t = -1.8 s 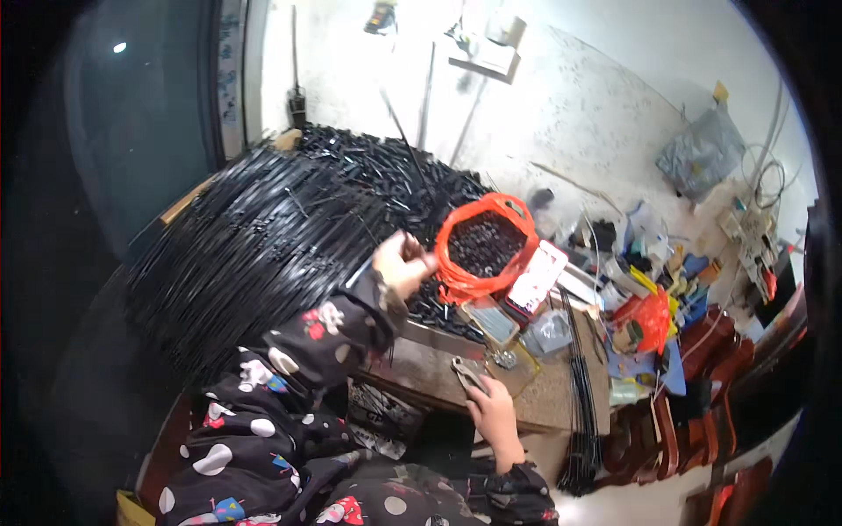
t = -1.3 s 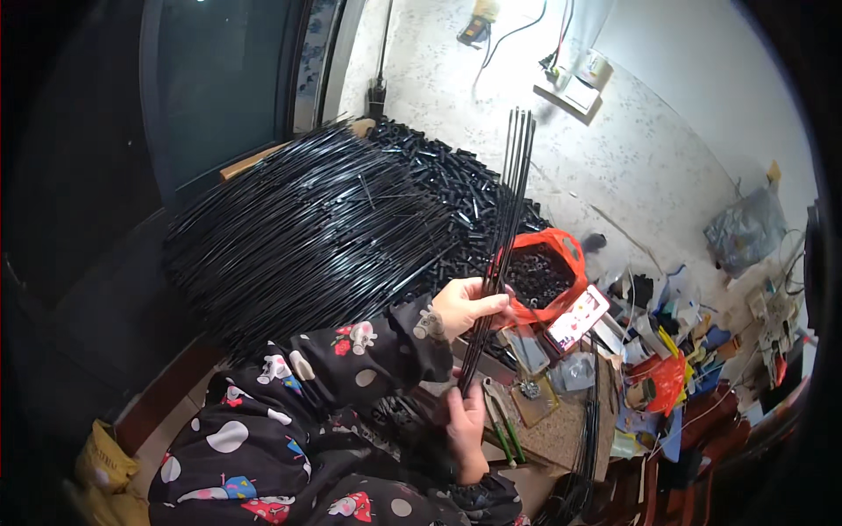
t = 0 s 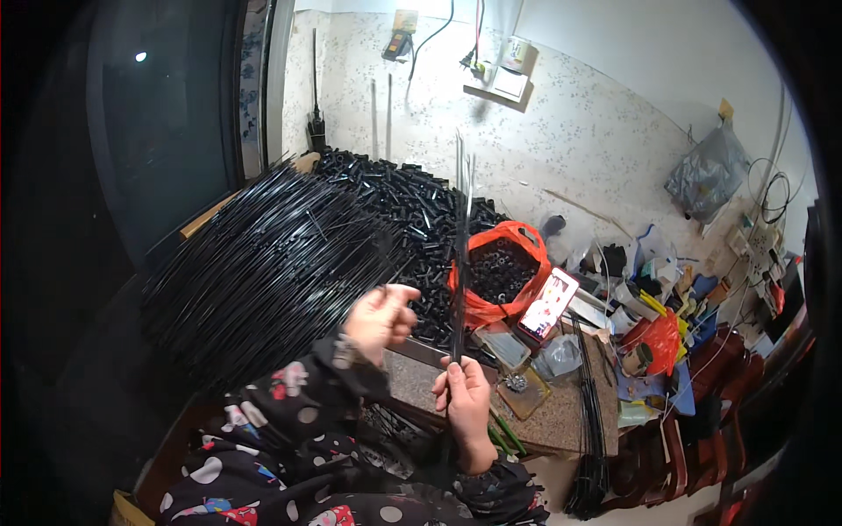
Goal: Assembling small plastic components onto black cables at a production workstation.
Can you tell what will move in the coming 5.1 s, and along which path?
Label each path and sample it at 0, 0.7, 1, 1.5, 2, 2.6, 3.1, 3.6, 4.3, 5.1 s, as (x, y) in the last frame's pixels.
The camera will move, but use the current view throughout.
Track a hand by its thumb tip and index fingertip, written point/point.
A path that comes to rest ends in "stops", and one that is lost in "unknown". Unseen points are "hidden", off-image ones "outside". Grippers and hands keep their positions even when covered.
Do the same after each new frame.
bundle of black umbrella ribs: (459, 296) (485, 298) (451, 309) (478, 293) (463, 264) (471, 298) (493, 316) (457, 301) (430, 392) (424, 393)
single black umbrella rib: hidden hidden hidden hidden hidden (250, 195) (311, 160) (448, 279) hidden hidden
left hand: (403, 288)/(415, 298) (389, 262)/(402, 274) (441, 293)/(443, 303) (457, 294)/(462, 295) (324, 264)/(319, 264) (254, 211)/(248, 211) (286, 176)/(283, 184) (471, 325)/(477, 325) (429, 416)/(434, 376) (431, 420)/(451, 410)
right hand: (455, 366)/(446, 363) (480, 356)/(466, 356) (469, 368)/(457, 368) (462, 367)/(467, 351) (459, 374)/(451, 364) (464, 378)/(457, 371) (472, 388)/(465, 380) (429, 428)/(430, 410) (528, 345)/(465, 348) (432, 407)/(422, 392)

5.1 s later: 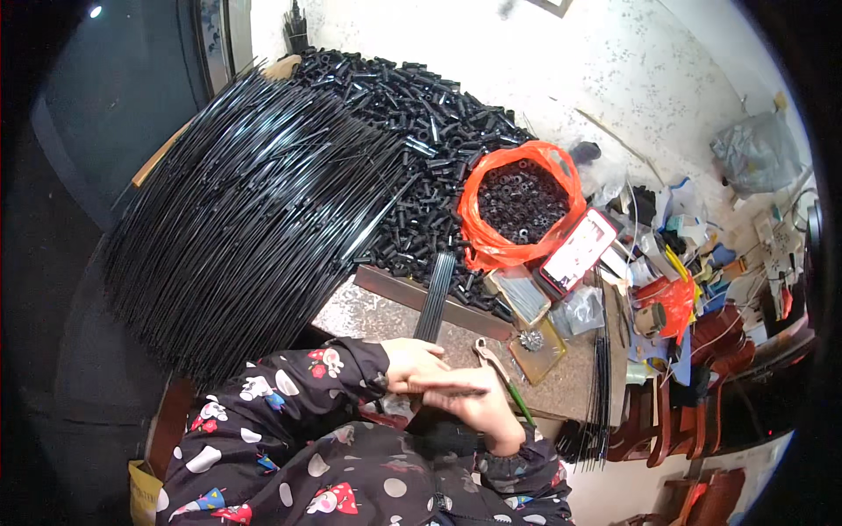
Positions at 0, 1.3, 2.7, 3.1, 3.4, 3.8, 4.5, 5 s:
bundle of black umbrella ribs: (425, 362) (439, 340) (438, 362) (439, 364) (440, 366) (436, 369) (414, 389) (408, 358)
thin metal wire: hidden (505, 327) (465, 373) hidden hidden hidden (371, 482) (431, 397)
left hand: (432, 386)/(455, 375) (470, 362)/(482, 350) (468, 391)/(475, 374) (466, 389)/(481, 370) (467, 395)/(484, 373) (465, 397)/(484, 375) (419, 391)/(448, 337) (400, 420)/(421, 361)
right hand: (435, 390)/(422, 371) (523, 332)/(523, 324) (480, 394)/(473, 364) (475, 388)/(477, 350) (493, 387)/(499, 353) (495, 385)/(492, 358) (418, 498)/(397, 491) (522, 297)/(525, 296)

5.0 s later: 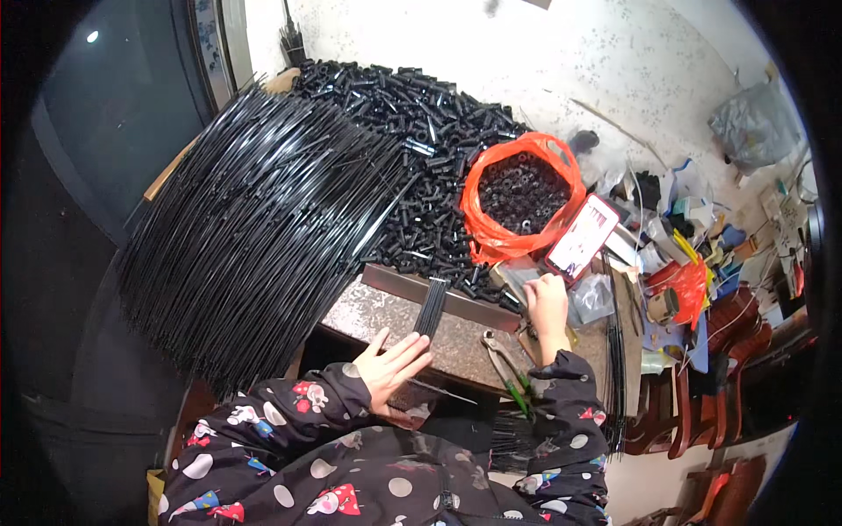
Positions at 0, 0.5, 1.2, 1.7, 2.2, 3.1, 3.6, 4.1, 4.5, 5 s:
bundle of black umbrella ribs: (416, 352) (404, 385) hidden hidden (401, 392) (400, 391) (402, 385) (407, 387) stops
thin metal wire: (441, 391) hidden hidden hidden (388, 490) (393, 488) (395, 480) (403, 460) stops
thin metal wire: hidden hidden (443, 293) (459, 289) (452, 287) (463, 286) (451, 287) stops
left hand: (410, 415)/(429, 355) (391, 398)/(430, 356) unknown
right hand: (528, 288)/(531, 287) (479, 292)/(474, 292) (452, 316)/(446, 304) (476, 304)/(472, 297) (473, 298)/(468, 293) (491, 301)/(481, 289) (467, 290)/(467, 283) (527, 289)/(529, 285) (480, 307)/(474, 298) (477, 305)/(470, 296)

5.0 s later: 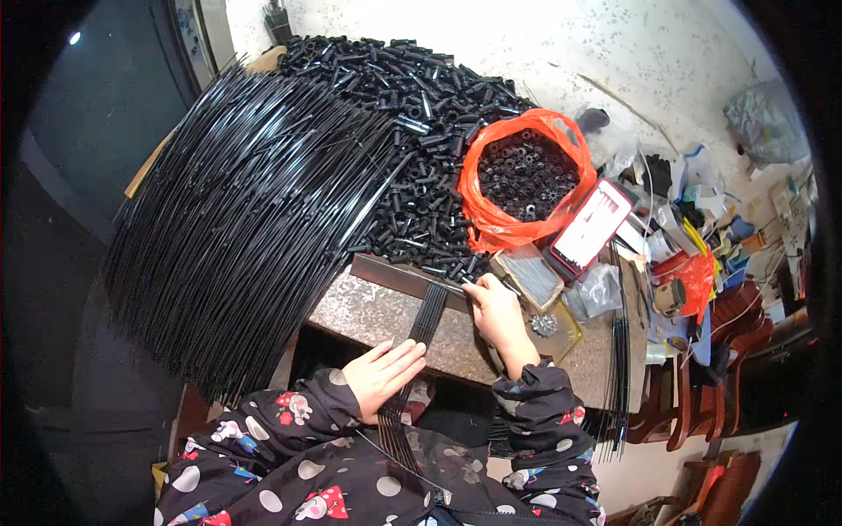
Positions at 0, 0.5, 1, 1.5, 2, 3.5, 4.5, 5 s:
bundle of black umbrella ribs: (397, 392) (397, 392) (394, 395) (412, 380) (463, 471) (423, 416) (411, 436) (403, 451)
thin metal wire: (449, 283) (451, 282) (454, 282) hidden hidden hidden (442, 359) (456, 376)
left hand: (384, 411)/(421, 359) (383, 402)/(420, 358) (386, 408)/(421, 357) (406, 414)/(421, 359) (420, 411)/(442, 384) (417, 445)/(503, 401) (403, 257)/(400, 245) (410, 323)/(401, 311)
right hand: (475, 297)/(468, 287) (479, 288)/(479, 284) (492, 293)/(480, 283) (444, 402)/(424, 313) outside (447, 370)/(435, 358) (448, 367)/(441, 361) (454, 381)/(452, 373)

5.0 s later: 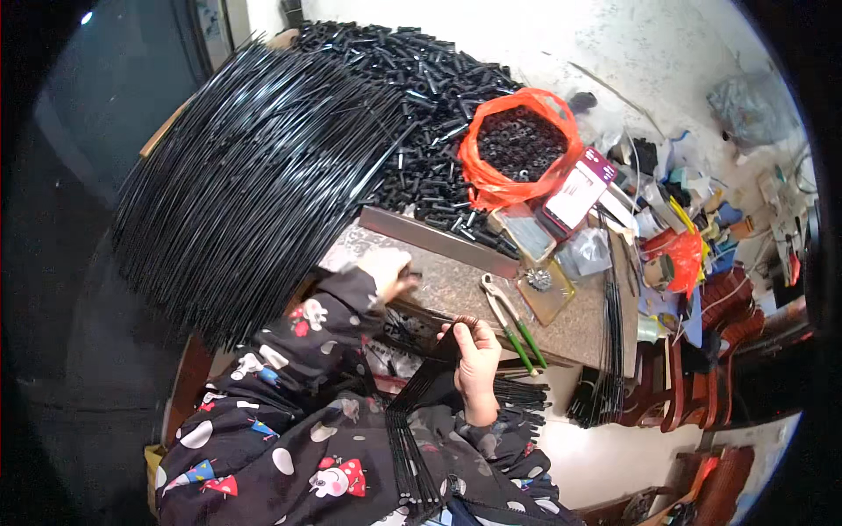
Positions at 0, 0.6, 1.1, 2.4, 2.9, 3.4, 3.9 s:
black plastic runner sleeve: (412, 277) (395, 272) (422, 304) stops
black plastic cap sleeve: hidden (370, 264) (383, 293) (384, 291) (383, 294) (374, 299) (393, 316)
thin metal wire: (459, 321) (438, 318) (431, 322) (433, 320) (444, 318) (438, 317) (436, 316)
left hand: (415, 274)/(407, 263) (406, 283)/(404, 284) (413, 317)/(427, 305) (411, 316)/(421, 305) (413, 319)/(425, 299) (407, 320)/(417, 302) (421, 326)/(425, 303)
right hand: (458, 326)/(455, 319) (442, 323)/(442, 318) (431, 329)/(443, 322) stops

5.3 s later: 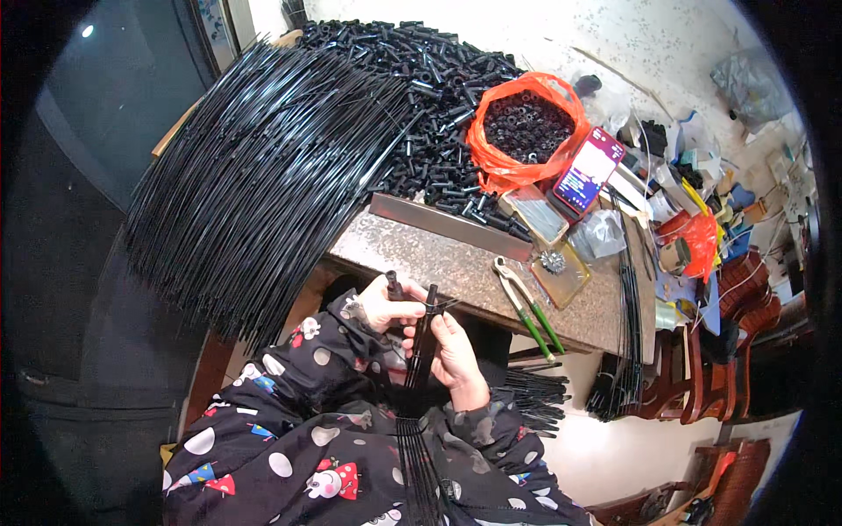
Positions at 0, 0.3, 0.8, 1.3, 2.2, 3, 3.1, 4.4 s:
black plastic runner sleeve: (432, 299) (427, 298) (419, 310) (427, 302) (429, 310) (422, 316) (423, 317) (440, 343)
black plastic cap sleeve: (393, 285) (386, 284) (376, 291) (387, 277) (443, 275) (423, 280) (425, 279) (453, 319)
thin metal wire: (445, 305) (446, 306) (437, 309) (442, 308) (448, 310) (446, 312) (447, 313) (462, 330)
left hand: (421, 312)/(428, 303) (416, 308)/(425, 299) (407, 318)/(417, 308) (417, 293)/(428, 283) (436, 299)/(443, 283) (432, 300)/(432, 295) (433, 300)/(433, 294) (426, 341)/(438, 327)
right hand: (435, 317)/(419, 314) (430, 318)/(414, 309) (424, 325)/(405, 319) (428, 322)/(423, 320) (436, 322)/(431, 323) (426, 330)/(425, 331) (428, 330)/(425, 331) (439, 348)/(427, 335)

